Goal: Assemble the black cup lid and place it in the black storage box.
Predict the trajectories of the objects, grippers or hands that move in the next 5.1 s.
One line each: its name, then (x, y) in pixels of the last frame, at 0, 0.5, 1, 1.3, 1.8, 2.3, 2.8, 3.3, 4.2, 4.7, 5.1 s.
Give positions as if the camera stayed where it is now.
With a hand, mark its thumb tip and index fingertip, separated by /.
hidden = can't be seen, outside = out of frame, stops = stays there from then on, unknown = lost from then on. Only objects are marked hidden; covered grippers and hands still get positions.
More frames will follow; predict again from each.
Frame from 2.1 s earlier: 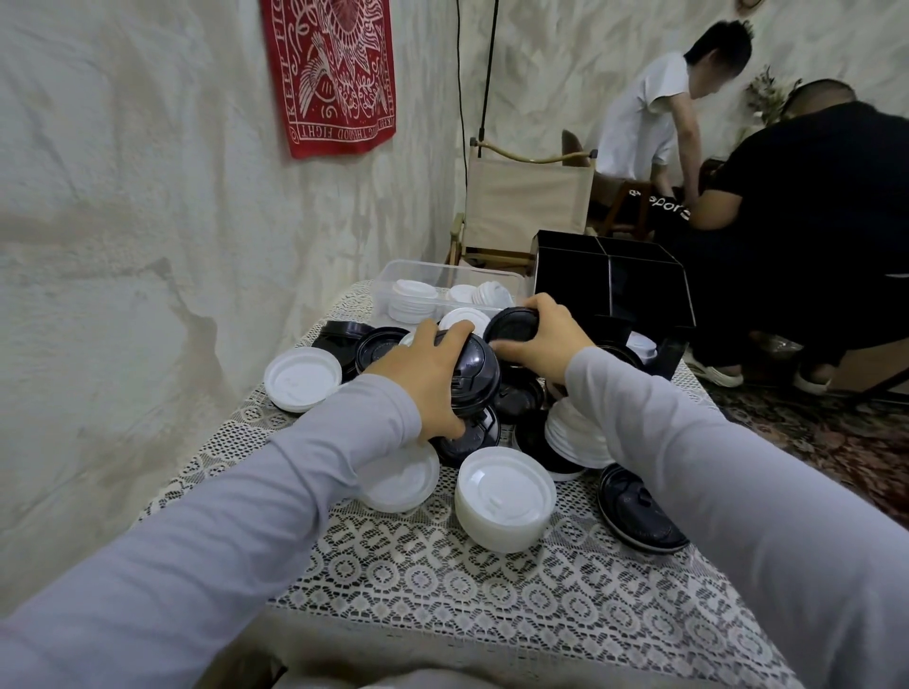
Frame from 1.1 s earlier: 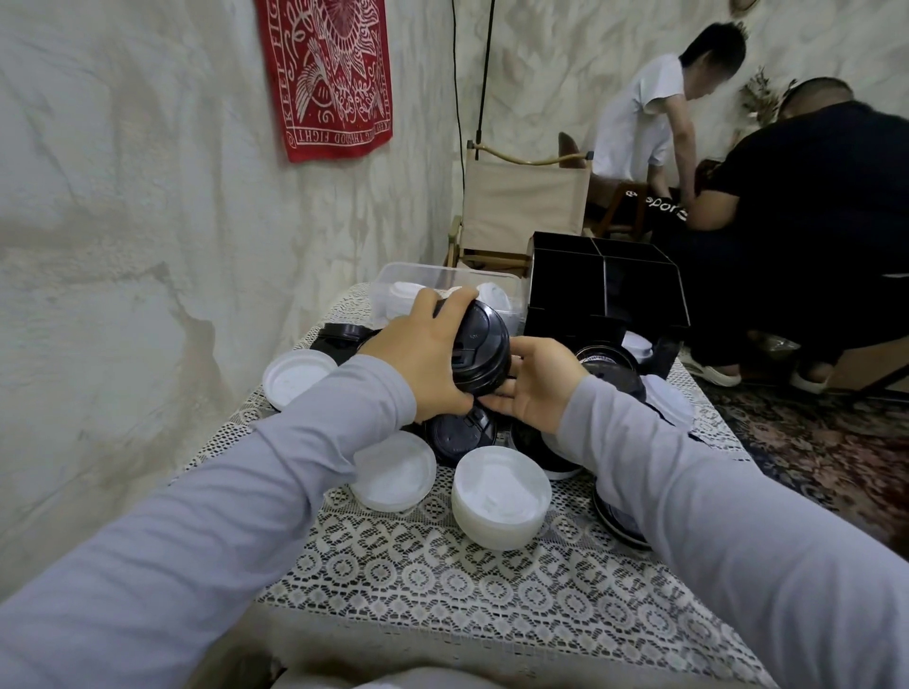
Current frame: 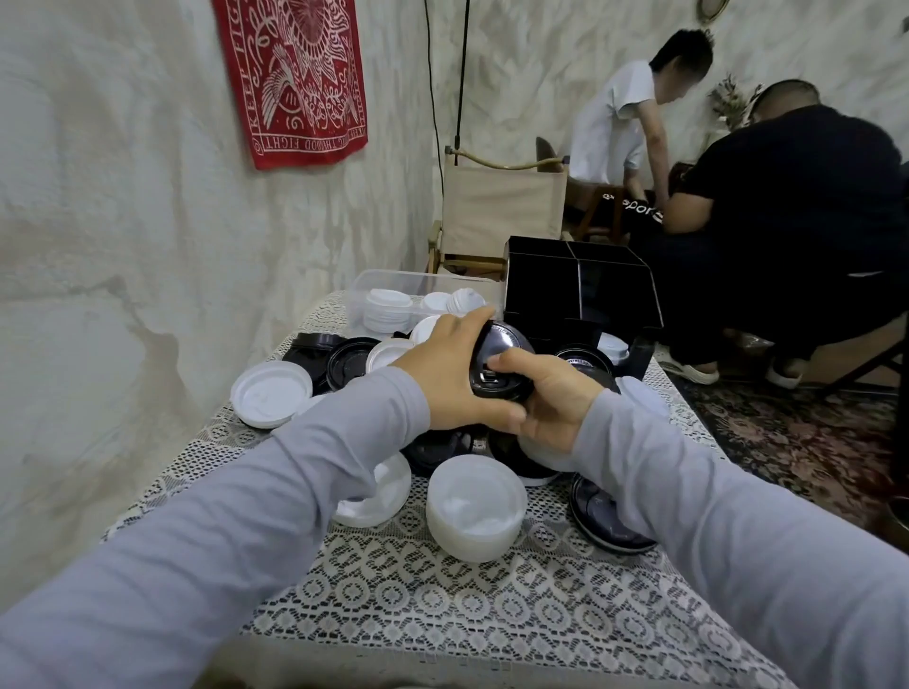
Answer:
stack of black cup lids: (498, 361) (563, 336) (599, 293) (603, 280) (609, 279) (640, 272) (661, 256) (601, 227) (545, 241) hidden hidden
black divided storage box: (582, 303) (582, 303) (582, 303) (566, 297) (570, 303) (589, 270) (596, 271) (596, 277) (600, 269) stops
left hand: (519, 411)/(493, 299) (552, 329)/(534, 315) (544, 275)/(543, 263) (521, 271)/(531, 254) (518, 253)/(528, 249) (515, 256)/(535, 251) (491, 285)/(518, 279) (514, 268)/(527, 276) (521, 274)/(528, 279) (521, 267)/(528, 281) (518, 265)/(529, 279)
right hand: (480, 368)/(467, 363) (555, 326)/(541, 333) (594, 282)/(588, 288) (596, 271)/(593, 278) (602, 273)/(597, 280) (636, 265)/(629, 266) (667, 251)/(643, 254) (593, 220)/(590, 218) (553, 216)/(563, 224) (554, 221)/(556, 232) unknown

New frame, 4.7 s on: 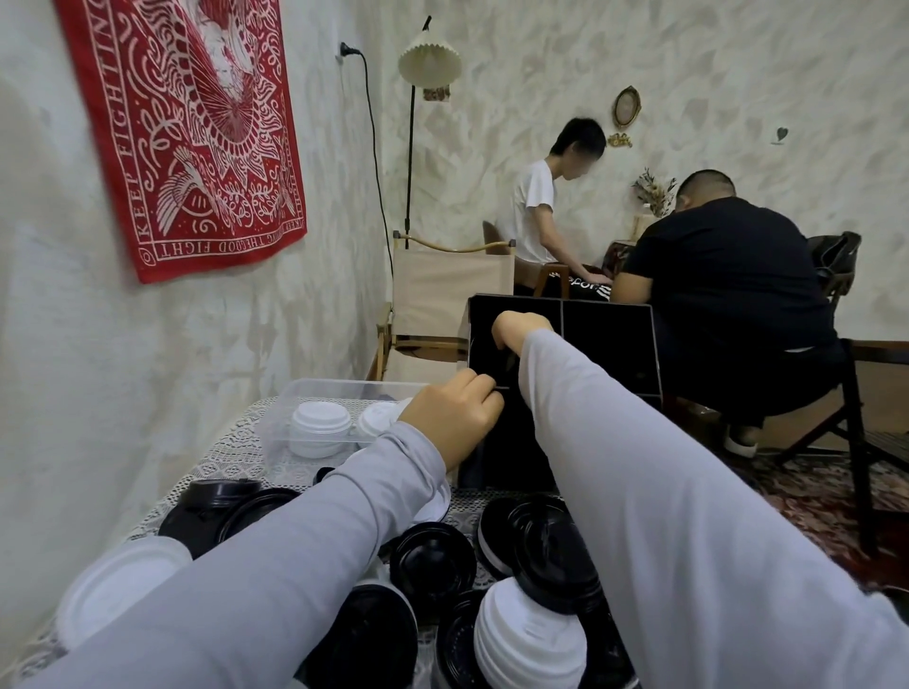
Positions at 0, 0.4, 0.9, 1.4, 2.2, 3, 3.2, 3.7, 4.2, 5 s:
black divided storage box: (560, 391) (556, 389) (554, 388) (556, 386) (554, 388) (554, 387) (551, 384) (536, 400) (536, 420) (545, 428)
left hand: (470, 391)/(480, 404) (467, 389)/(480, 400) (468, 384)/(478, 400) (470, 381)/(478, 397) (469, 381)/(476, 400) (465, 384)/(475, 397) (467, 386)/(476, 393) (464, 383)/(484, 362) (460, 389)/(478, 381) (499, 496)/(510, 472)

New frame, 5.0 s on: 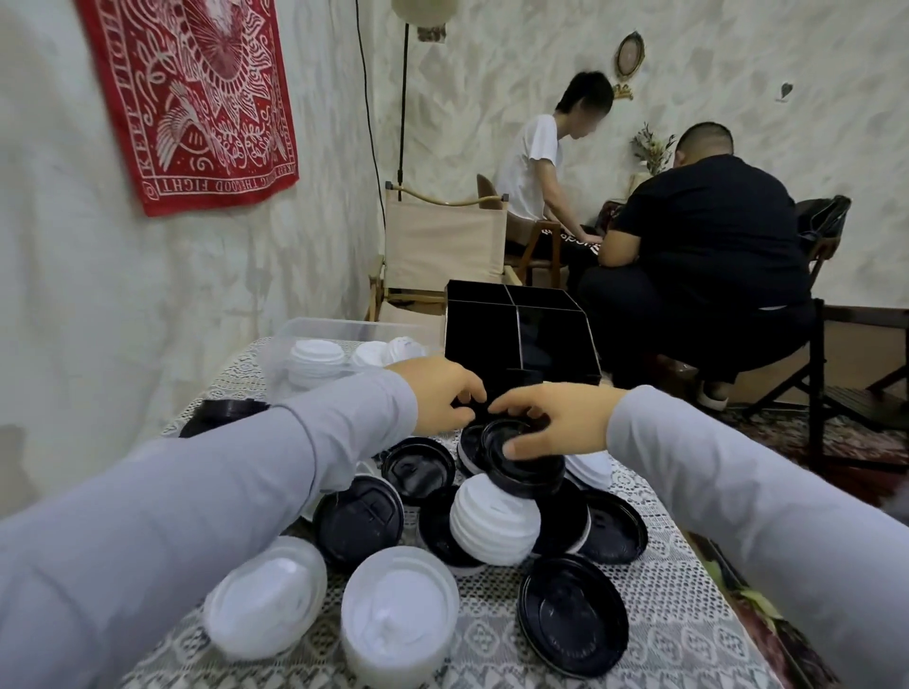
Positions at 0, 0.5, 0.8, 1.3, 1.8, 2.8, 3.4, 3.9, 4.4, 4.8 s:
black cup lid: (520, 455) (503, 450) (504, 443) (488, 439) (448, 447) (450, 444) (429, 444) (422, 441) (425, 434) (410, 388)
black cup lid: (418, 470) (433, 465) (442, 461) (430, 464) hidden hidden hidden hidden hidden hidden
black cup lid: hidden hidden hidden hidden hidden hidden (504, 436) (493, 427) (478, 387) (463, 382)
left hand: (475, 408)/(486, 392) (460, 481)/(475, 467) (455, 482)/(469, 465) (437, 462)/(450, 430) (433, 493)/(441, 410) (437, 511)/(439, 420) (432, 502)/(415, 410) (423, 502)/(413, 403) (428, 493)/(414, 400) (416, 443)/(400, 350)
right hand: (498, 447)/(484, 405) (483, 485)/(491, 418) (493, 480)/(505, 417) (489, 491)/(472, 382) (463, 498)/(426, 379) (471, 484)/(447, 424) (527, 442)/(494, 417) (501, 463)/(486, 429) (495, 403)/(491, 397) (479, 410)/(461, 393)

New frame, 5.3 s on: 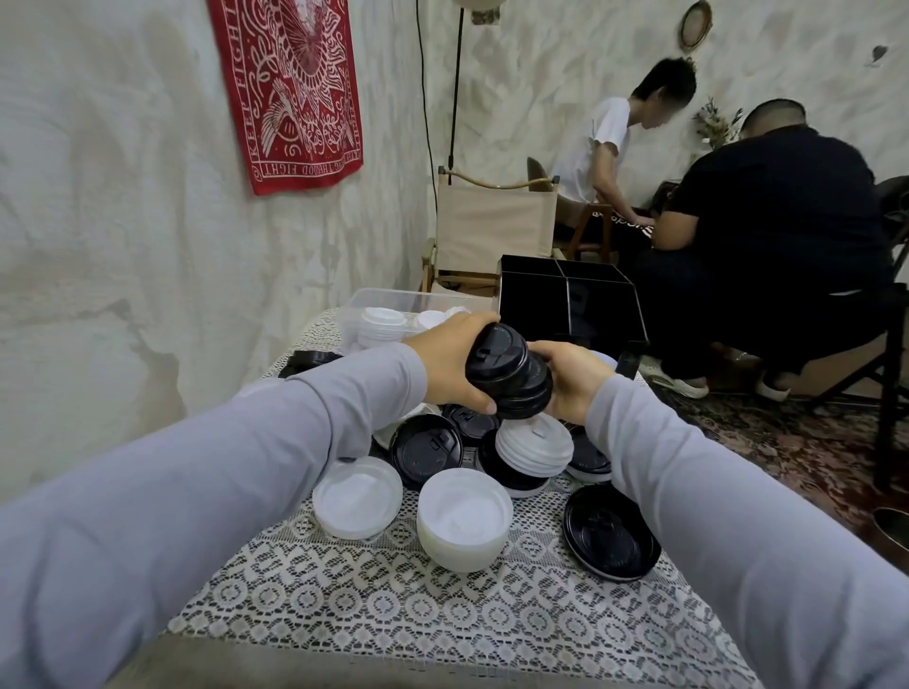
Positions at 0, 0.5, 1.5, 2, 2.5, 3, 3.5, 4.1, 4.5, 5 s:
black cup lid: (496, 357) (504, 383) (490, 380) (485, 378) (484, 382) (476, 376) (469, 373) (472, 377) (467, 375) (463, 374)
black cup lid: (589, 453) (589, 453) (589, 453) (596, 443) (597, 429) (573, 380) (539, 414) (540, 419) (542, 416) (532, 408)
left hand: (495, 411)/(497, 321) (496, 433)/(507, 340) (485, 431)/(483, 345) (484, 432)/(476, 347) (484, 435)/(475, 348) (475, 430)/(466, 344) (469, 429)/(461, 342) (471, 428)/(464, 344) (467, 429)/(460, 343) (463, 430)/(455, 342)
right hand: (517, 349)/(496, 355) (501, 342)/(479, 359) (531, 339)/(520, 341) (584, 430)/(582, 411) (604, 393)/(596, 390) (579, 354)/(578, 352) (525, 442)/(539, 431) (566, 463)/(513, 403) (558, 460)/(531, 405) (528, 447)/(528, 386)

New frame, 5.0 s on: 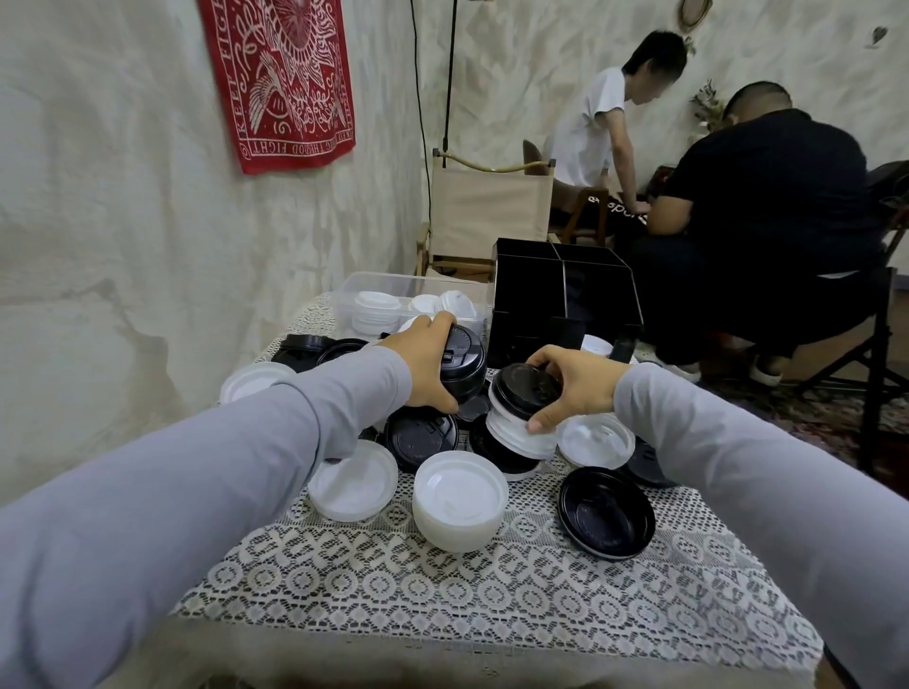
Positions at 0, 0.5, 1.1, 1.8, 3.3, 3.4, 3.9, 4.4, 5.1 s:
black cup lid: (459, 357) (458, 352) (490, 331) (482, 328) (461, 357) (460, 357) (459, 361) (458, 356) (454, 354)
black cup lid: (528, 389) (530, 369) (515, 350) hidden hidden hidden hidden hidden hidden
black cup lid: (532, 391) (532, 391) (532, 391) (532, 391) (532, 391) (532, 391) (531, 365) (545, 356) (517, 382)
left hand: (458, 413)/(451, 325) (459, 407)/(451, 321) (490, 387)/(482, 306) (487, 383)/(472, 297) (461, 408)/(455, 323) (460, 409)/(456, 325) (459, 414)/(454, 329) (458, 414)/(454, 326) (452, 409)/(446, 319)
right hand: (523, 429)/(523, 369) (523, 409)/(530, 344) (477, 388)/(506, 323) (486, 385)/(465, 331) (537, 372)/(518, 352) (538, 369)/(520, 353) (549, 346)/(543, 340) (571, 332)/(565, 337) (562, 374)/(567, 369)

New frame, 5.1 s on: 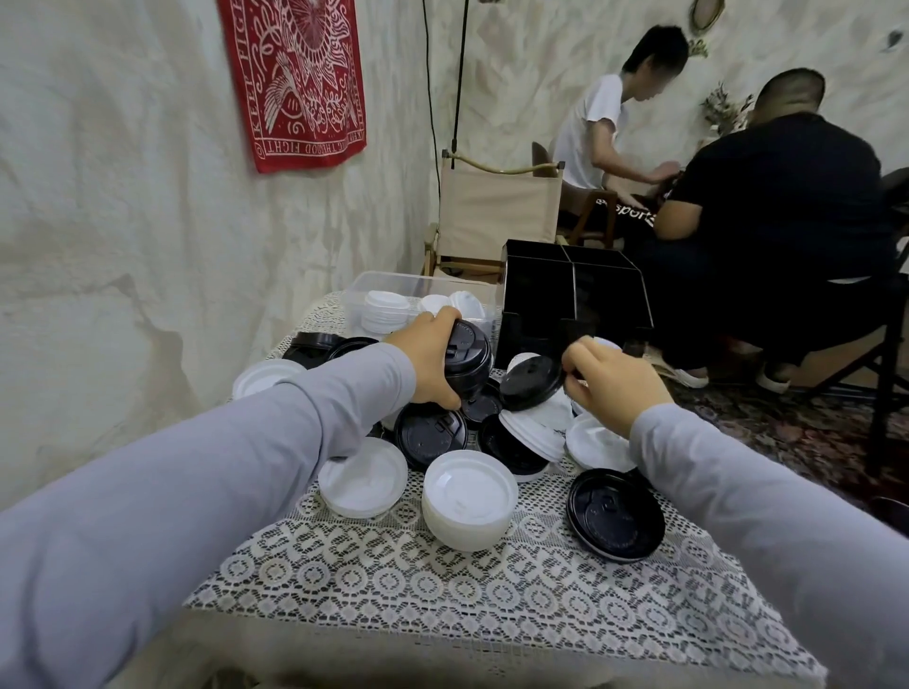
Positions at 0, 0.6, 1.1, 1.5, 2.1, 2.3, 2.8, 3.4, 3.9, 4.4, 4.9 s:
black cup lid: (464, 354) (468, 354) (467, 354) (469, 349) (491, 344) (496, 349) (494, 351) (488, 354) (496, 347) (523, 318) (528, 269)
black cup lid: (530, 382) (548, 395) (554, 385) (531, 368) (519, 370) hidden hidden hidden hidden hidden hidden
left hand: (461, 408)/(456, 319) (468, 411)/(462, 321) (463, 409)/(459, 321) (466, 404)/(462, 318) (480, 397)/(485, 308) (481, 398)/(486, 310) (480, 406)/(490, 316) (474, 406)/(481, 322) (486, 399)/(488, 318) (515, 370)/(518, 298) (514, 306)/(522, 240)
right hand: (572, 375)/(576, 371) (588, 400)/(512, 350) (559, 405)/(525, 350) (510, 354)/(515, 353) (508, 339)/(492, 343) (507, 341)/(486, 343) (499, 333)/(470, 339) (495, 325)/(478, 331) (486, 406)/(491, 298) (519, 367)/(528, 267) (600, 291)/(589, 250)

